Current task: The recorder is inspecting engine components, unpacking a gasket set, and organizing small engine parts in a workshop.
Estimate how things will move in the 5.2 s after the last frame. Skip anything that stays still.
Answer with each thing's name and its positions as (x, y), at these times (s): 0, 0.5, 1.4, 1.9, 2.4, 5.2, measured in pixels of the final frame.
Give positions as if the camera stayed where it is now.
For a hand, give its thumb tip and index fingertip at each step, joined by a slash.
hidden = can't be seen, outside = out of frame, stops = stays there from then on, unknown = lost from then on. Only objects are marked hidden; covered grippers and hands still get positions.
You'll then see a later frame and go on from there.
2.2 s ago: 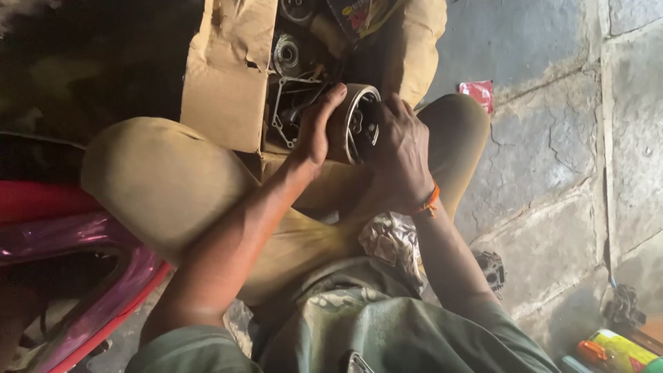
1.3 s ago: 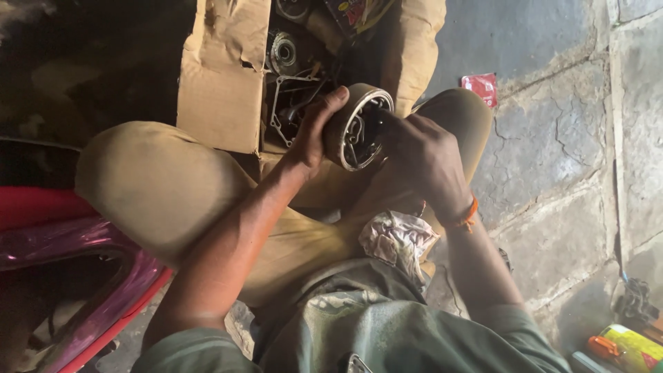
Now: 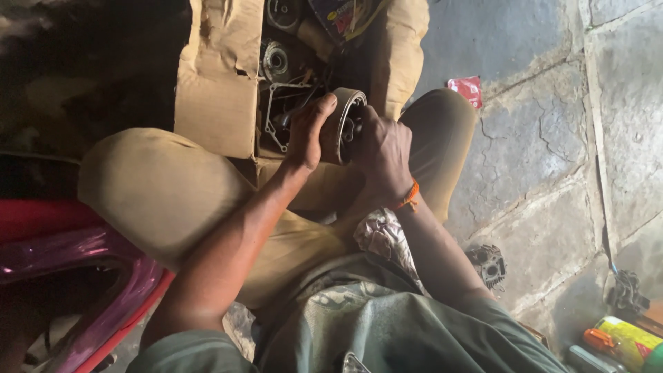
round metal flywheel holding bolts: (344, 126) (337, 120) (346, 135) (364, 166) (366, 210) hidden
short black metal rod: hidden hidden (388, 143) (400, 158) (383, 183) hidden
yellow and navy gasket set packet: (350, 19) (350, 19) hidden hidden hidden (370, 23)
left hand: (327, 99)/(340, 102) (308, 88)/(334, 89) (309, 87)/(349, 112) (336, 129)/(366, 137) (345, 197)/(355, 184) (315, 49)/(297, 28)
right hand: (351, 129)/(362, 121) (367, 128)/(363, 125) (411, 153)/(413, 158) (447, 147)/(403, 148) (413, 190)/(395, 186) (371, 47)/(365, 45)

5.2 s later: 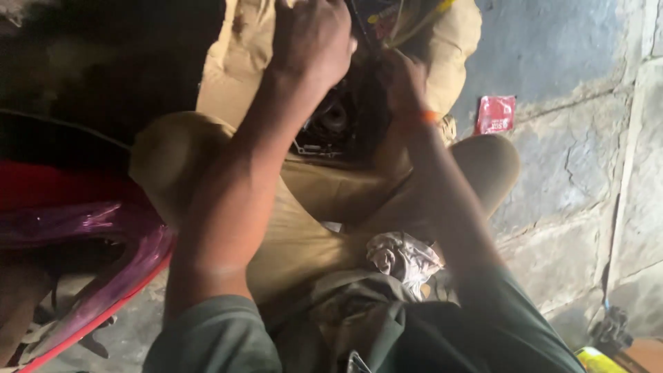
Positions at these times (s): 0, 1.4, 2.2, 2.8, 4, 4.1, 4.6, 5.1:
yellow and navy gasket set packet: (399, 23) (415, 65) (420, 71) (456, 126) (458, 135) (456, 134) (454, 154) (444, 151)
left hand: (335, 40)/(320, 14) (401, 60)/(408, 37) (414, 31)/(386, 34) outside/(384, 34) (408, 148)/(412, 106) (411, 139)/(413, 99) (413, 147)/(412, 111) (405, 147)/(427, 112)
right hand: (396, 47)/(391, 44) (477, 83)/(455, 65) (470, 75)/(478, 63) (528, 115)/(522, 125) (476, 141)/(493, 138) (489, 147)/(520, 141) (497, 184)/(499, 191) (481, 189)/(502, 172)

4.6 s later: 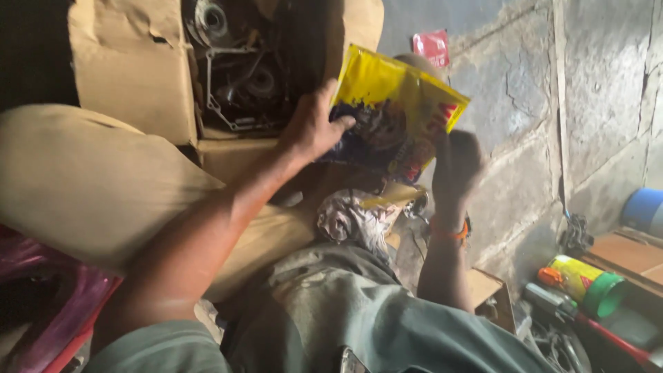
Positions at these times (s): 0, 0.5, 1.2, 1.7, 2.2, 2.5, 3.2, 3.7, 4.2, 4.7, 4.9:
yellow and navy gasket set packet: (394, 116) (382, 115) (377, 112) (382, 119) (379, 117) (378, 125) (378, 127) (370, 140) (365, 151) (362, 153) (368, 167)
left hand: (353, 119)/(342, 84) (345, 121)/(356, 80) (340, 90)/(348, 68) (353, 99)/(348, 69) (348, 102)/(340, 86) (352, 120)/(337, 89) (342, 100)/(330, 76) (339, 99)/(335, 89) (333, 101)/(328, 118) (343, 121)/(346, 127) (352, 145)/(336, 145)
right hand: (441, 134)/(445, 140) (427, 142)/(441, 121) (407, 137)/(399, 134) (407, 112)/(395, 89) (416, 153)/(440, 122) (429, 142)/(435, 139) (422, 150)/(425, 131) (369, 180)/(368, 148) (369, 193)/(373, 150) (365, 199)/(369, 160) (371, 193)/(372, 159)

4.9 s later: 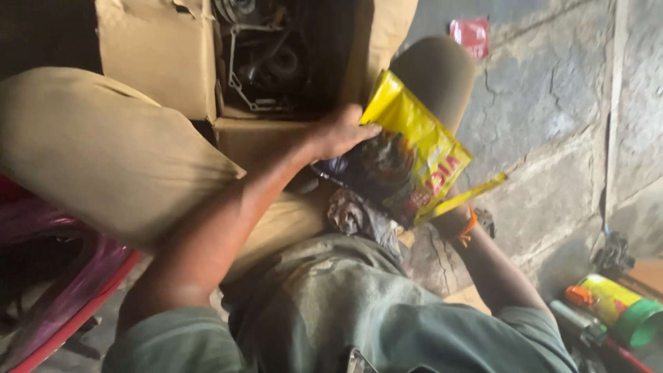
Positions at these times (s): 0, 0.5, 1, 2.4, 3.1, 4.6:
yellow and navy gasket set packet: (394, 150) (387, 145) (374, 139) (418, 152) (420, 154) (409, 160)
yellow paper gasket: hidden hidden hidden (408, 161) (412, 168) (430, 164)
dark gasket in red-printed clear sleeve: hidden hidden hidden (420, 176) (472, 195) (415, 187)
left hand: (378, 126)/(361, 124) (364, 121)/(353, 131) (348, 116)/(344, 119) (388, 158)/(389, 136) (375, 157)/(393, 141) outside
right hand: (394, 178)/(398, 143) (402, 197)/(404, 158) (427, 217)/(421, 198) (425, 194)/(460, 162) (494, 200)/(510, 186) (461, 177)/(470, 168)

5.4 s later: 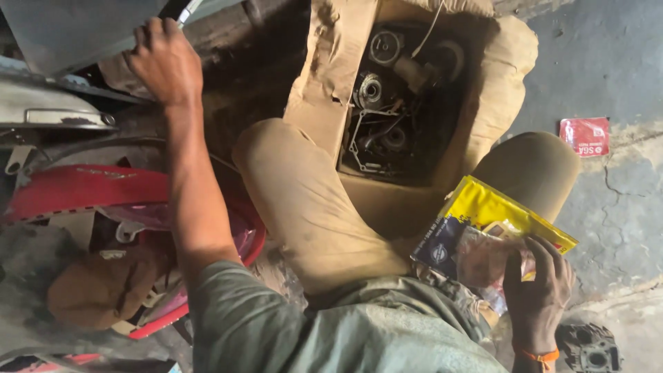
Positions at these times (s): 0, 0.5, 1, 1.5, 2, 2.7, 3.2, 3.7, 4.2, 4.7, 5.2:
yellow and navy gasket set packet: (487, 236) (496, 255) (513, 253) stops
yellow paper gasket: (501, 232) (501, 232) (501, 232) (529, 268) (519, 266) (538, 282) (566, 280) stops
dark gasket in red-printed clear sleeve: (487, 262) (495, 273) (493, 273) (509, 290) (528, 295) (511, 301) (518, 314) (521, 304) (523, 310) stops
small clear bag of O-rings: hidden hidden hidden (509, 256) (503, 250) (519, 257) (512, 243) (520, 275) (516, 283) (510, 284) (513, 287)
right hand: (514, 253)/(528, 243) (516, 272)/(538, 255) (522, 280)/(535, 266) (534, 293)/(531, 278) (553, 302)/(550, 293) (530, 303)/(542, 297) (537, 320)/(542, 304) (524, 286)/(548, 271) (529, 297)/(541, 289) (529, 296)/(537, 287) (529, 298)/(542, 282)

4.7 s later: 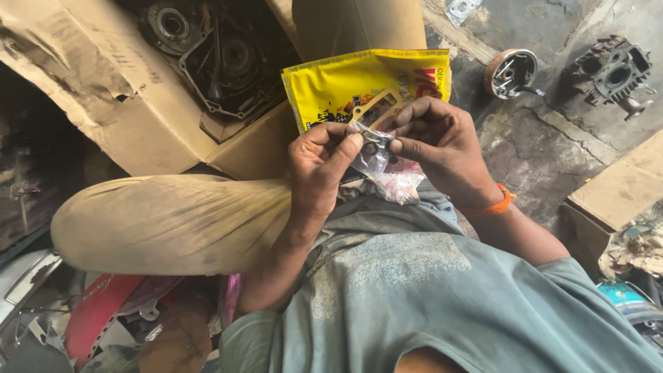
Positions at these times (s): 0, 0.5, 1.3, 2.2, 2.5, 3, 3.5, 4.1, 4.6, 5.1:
yellow paper gasket: (378, 116) (378, 116) (372, 106) (380, 113) (384, 122) (408, 130) (402, 118) (380, 139) (382, 127) (337, 113)
dark gasket in red-printed clear sleeve: (399, 166) (399, 166) (399, 166) (407, 140) (449, 139) (487, 105) (448, 88) (431, 100) (408, 102) (399, 101)
small clear bag of O-rings: (372, 148) (380, 146) (431, 133) (443, 137) (469, 138) (497, 115) (487, 108) (427, 115) (402, 129) (386, 109)
left hand: (356, 138)/(358, 133) (363, 144)/(358, 140) (386, 153)/(361, 112) (384, 147)/(376, 132) (386, 162)/(365, 134) (378, 148)/(374, 135) (372, 124)/(384, 104) (374, 119)/(390, 104) (391, 121)/(405, 112) (327, 98)/(286, 58)
right hand: (395, 144)/(400, 124) (401, 143)/(404, 110) (430, 133)/(436, 122) (442, 148)/(446, 116) (459, 154)/(451, 146) (505, 118)/(516, 98) (453, 96)/(462, 79) (430, 112)/(430, 89) (408, 118)/(406, 92) (405, 108)/(399, 84)

